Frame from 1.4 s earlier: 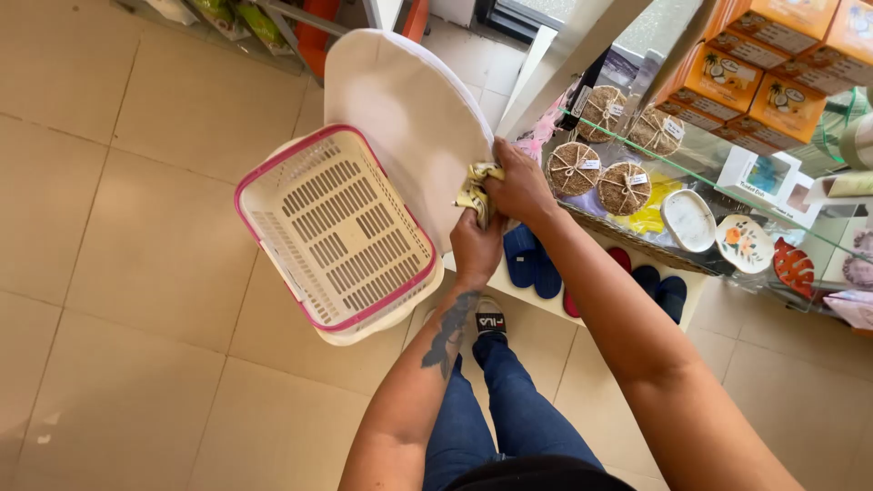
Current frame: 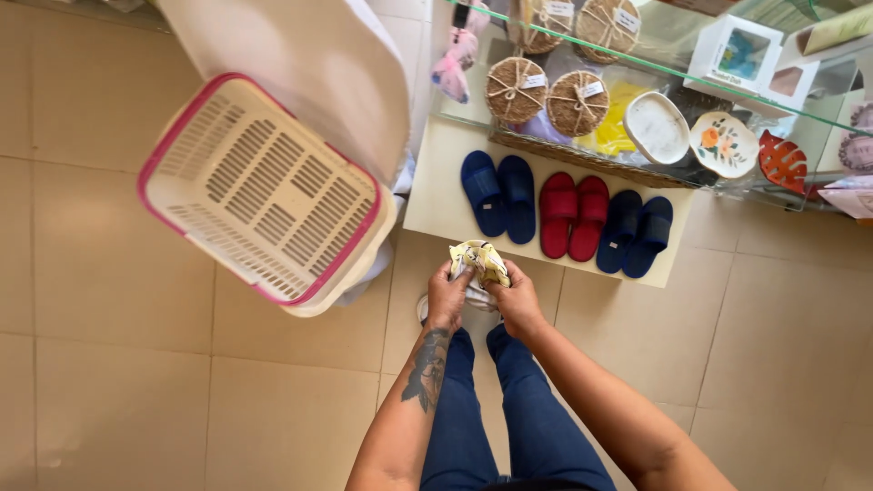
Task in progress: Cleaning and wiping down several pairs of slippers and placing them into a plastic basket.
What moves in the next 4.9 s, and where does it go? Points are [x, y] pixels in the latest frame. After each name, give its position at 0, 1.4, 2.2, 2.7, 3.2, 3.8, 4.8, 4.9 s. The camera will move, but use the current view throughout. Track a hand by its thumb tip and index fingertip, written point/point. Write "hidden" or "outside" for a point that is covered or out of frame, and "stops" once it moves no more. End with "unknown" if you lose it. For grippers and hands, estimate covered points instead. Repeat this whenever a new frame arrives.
yellow patterned cloth: [479, 265] [516, 251] [411, 440] outside outside outside hidden outside
blue slipper with white sticker: [483, 192] [472, 226] [400, 348] [367, 351] [331, 391] [322, 430] [371, 435] [378, 438]
left hand: [475, 270]/[466, 258] [467, 232]/[453, 230] [338, 439]/[410, 383] outside/[342, 421] outside/[303, 457] outside/[276, 480] outside outside/[329, 486]
right hand: [484, 281]/[491, 259] [524, 259]/[531, 240] [452, 457]/[415, 445] outside outside outside unknown

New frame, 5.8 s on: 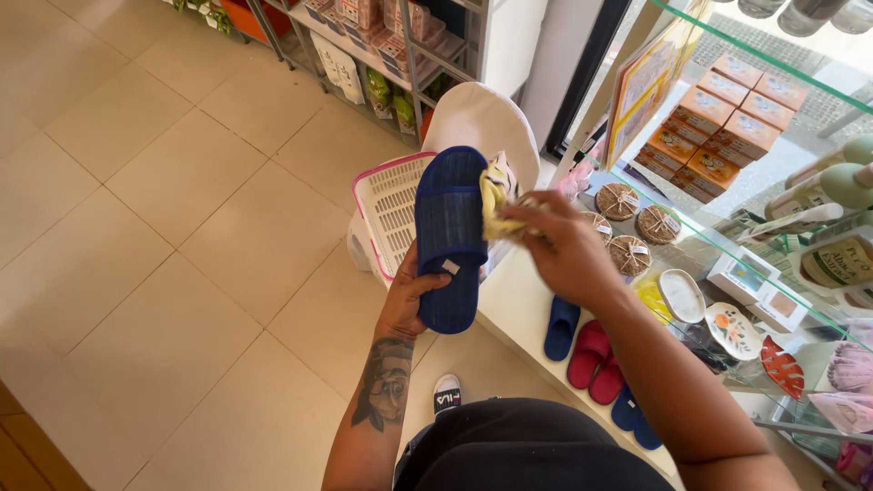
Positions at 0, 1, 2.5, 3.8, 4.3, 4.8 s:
yellow patterned cloth: [499, 199] [458, 263] [464, 297] [548, 196] [576, 143] [464, 218]
blue slipper with white sticker: [450, 239] [450, 228] [448, 241] [447, 255] [460, 245] [481, 259]
left hand: [453, 280]/[436, 228] [445, 254]/[431, 232] [409, 254]/[439, 242] [445, 256]/[490, 236] [464, 270]/[446, 246] [476, 295]/[465, 250]
right hand: [517, 233]/[500, 212] [466, 276]/[454, 245] [496, 318]/[469, 314] [553, 221]/[549, 194] [569, 187]/[573, 149] [518, 229]/[481, 208]

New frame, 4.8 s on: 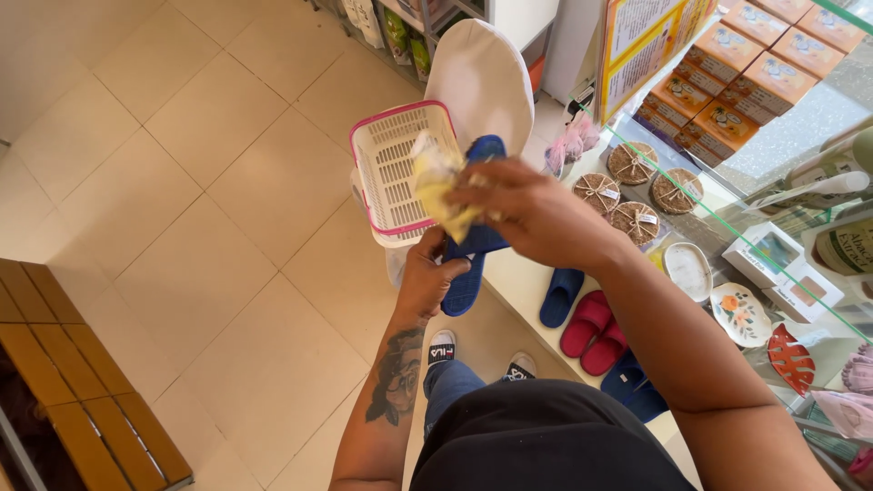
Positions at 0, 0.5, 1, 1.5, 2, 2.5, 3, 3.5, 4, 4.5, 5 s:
yellow patterned cloth: [442, 188] [506, 127] [452, 248] [464, 238] [499, 213] [530, 127] [517, 210] [505, 220] [468, 291] [543, 201] [455, 287]
blue slipper with white sticker: [472, 232] [474, 226] [439, 209] [436, 208] [443, 210] [468, 229] [455, 230] [447, 226] [437, 222] [448, 236] [432, 241]
left hand: [462, 269]/[457, 221] [469, 274]/[448, 219] [393, 215]/[438, 210] [398, 214]/[436, 205] [433, 217]/[427, 193] [432, 244]/[450, 224] [412, 235]/[450, 228] [450, 253]/[428, 223] [438, 249]/[427, 235] [444, 261]/[449, 252] [428, 242]/[455, 245]
right hand: [500, 204]/[459, 178] [521, 155]/[511, 130] [487, 260]/[467, 249] [493, 254]/[473, 232] [512, 225]/[508, 204] [543, 143]/[538, 115] [528, 196]/[536, 169] [508, 211]/[510, 195] [503, 297]/[487, 282] [547, 194]/[543, 163] [475, 304]/[453, 286]

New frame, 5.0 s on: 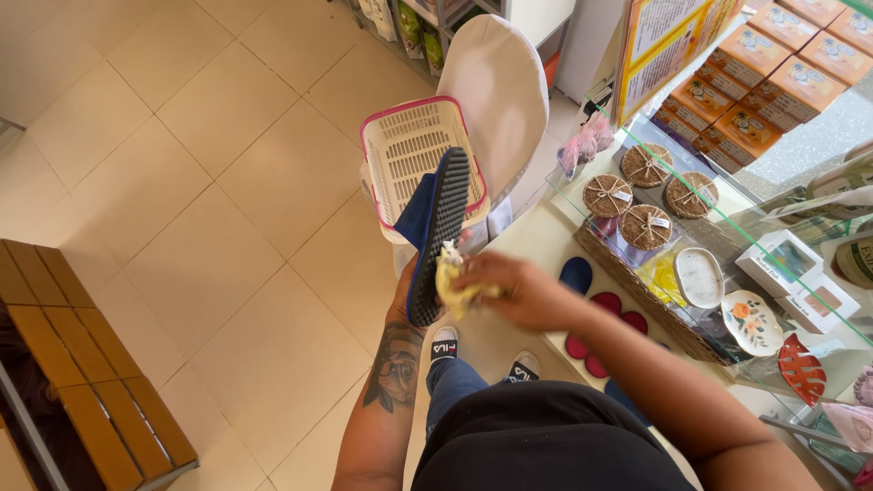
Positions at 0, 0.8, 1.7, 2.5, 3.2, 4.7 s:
yellow patterned cloth: [457, 281] [537, 212] [471, 232] [467, 225] [557, 308] [540, 291]
blue slipper with white sticker: [435, 233] [469, 248] [436, 206] [423, 193] stops
blue slipper: [573, 281] [573, 281] [573, 281] [573, 281] [573, 281] [525, 268]
left hand: [430, 234]/[458, 237] [465, 275]/[448, 238] [437, 244]/[428, 235] [449, 230]/[442, 225] [548, 301]/[554, 299] [505, 291]/[505, 275]
right hand: [478, 298]/[456, 280] [551, 221]/[527, 202] [458, 230]/[463, 227] [461, 233]/[466, 218] [552, 302]/[558, 296] [549, 289]/[548, 273]

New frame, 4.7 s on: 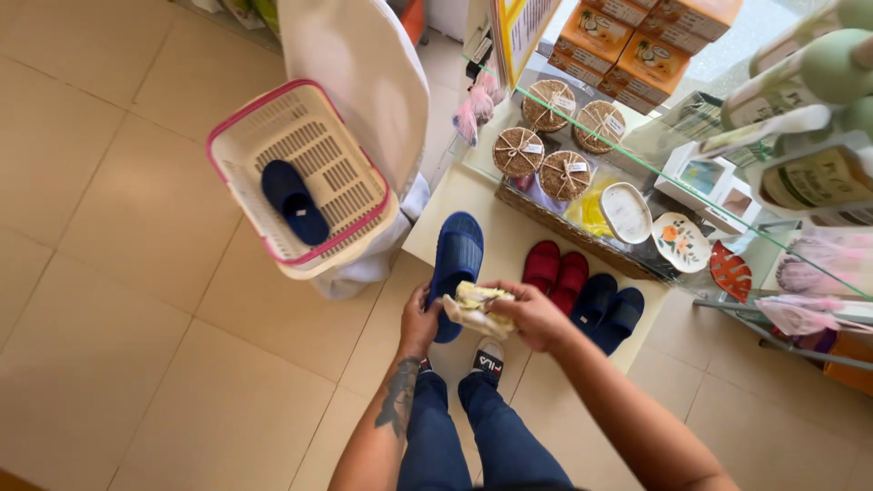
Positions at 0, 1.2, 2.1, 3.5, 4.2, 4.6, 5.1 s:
yellow patterned cloth: [477, 308] [475, 280] [525, 179] [451, 357] [510, 238] [527, 211] [479, 332]
blue slipper: [454, 273] [429, 272] [450, 284] [367, 269] [421, 294] [408, 288] [428, 284]
left hand: [441, 300]/[435, 280] [408, 309]/[400, 280] [432, 344]/[412, 286] [367, 301]/[343, 278] [393, 340]/[384, 298] [388, 329]/[370, 294] [423, 313]/[394, 273]
right hand: [487, 305]/[480, 282] [476, 330]/[480, 282] [535, 220]/[560, 173] [469, 383]/[448, 349] [544, 289]/[532, 233] [531, 256]/[548, 213] [437, 353]/[464, 293]

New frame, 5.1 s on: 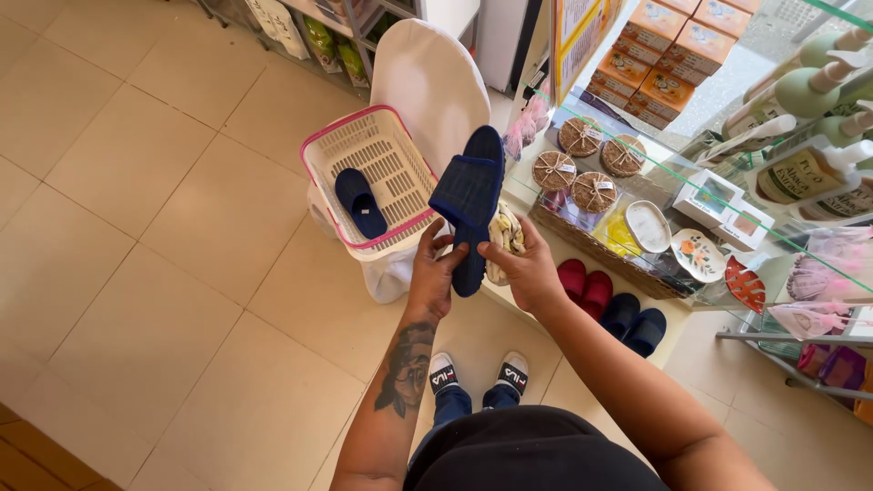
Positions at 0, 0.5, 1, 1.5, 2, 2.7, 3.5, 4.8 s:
yellow patterned cloth: [505, 240] [514, 167] [499, 223] [454, 261] [519, 226] [482, 275] [447, 255] [472, 270]
blue slipper: [472, 207] [456, 219] [454, 212] [447, 206] [448, 215] [433, 211] [411, 204] [398, 191]
left hand: [463, 241]/[443, 220] [408, 230]/[464, 234] [417, 226]/[463, 232] [416, 223]/[454, 223] [448, 241]/[436, 228] [443, 238]/[428, 225] [433, 249]/[422, 241] [468, 260]/[465, 253]
right hand: [475, 251]/[496, 214] [518, 195]/[517, 180] [505, 229]/[497, 208] [462, 295]/[446, 270] [509, 244]/[516, 216] [471, 262]/[476, 260] [443, 240]/[446, 242] [466, 258]/[472, 258]

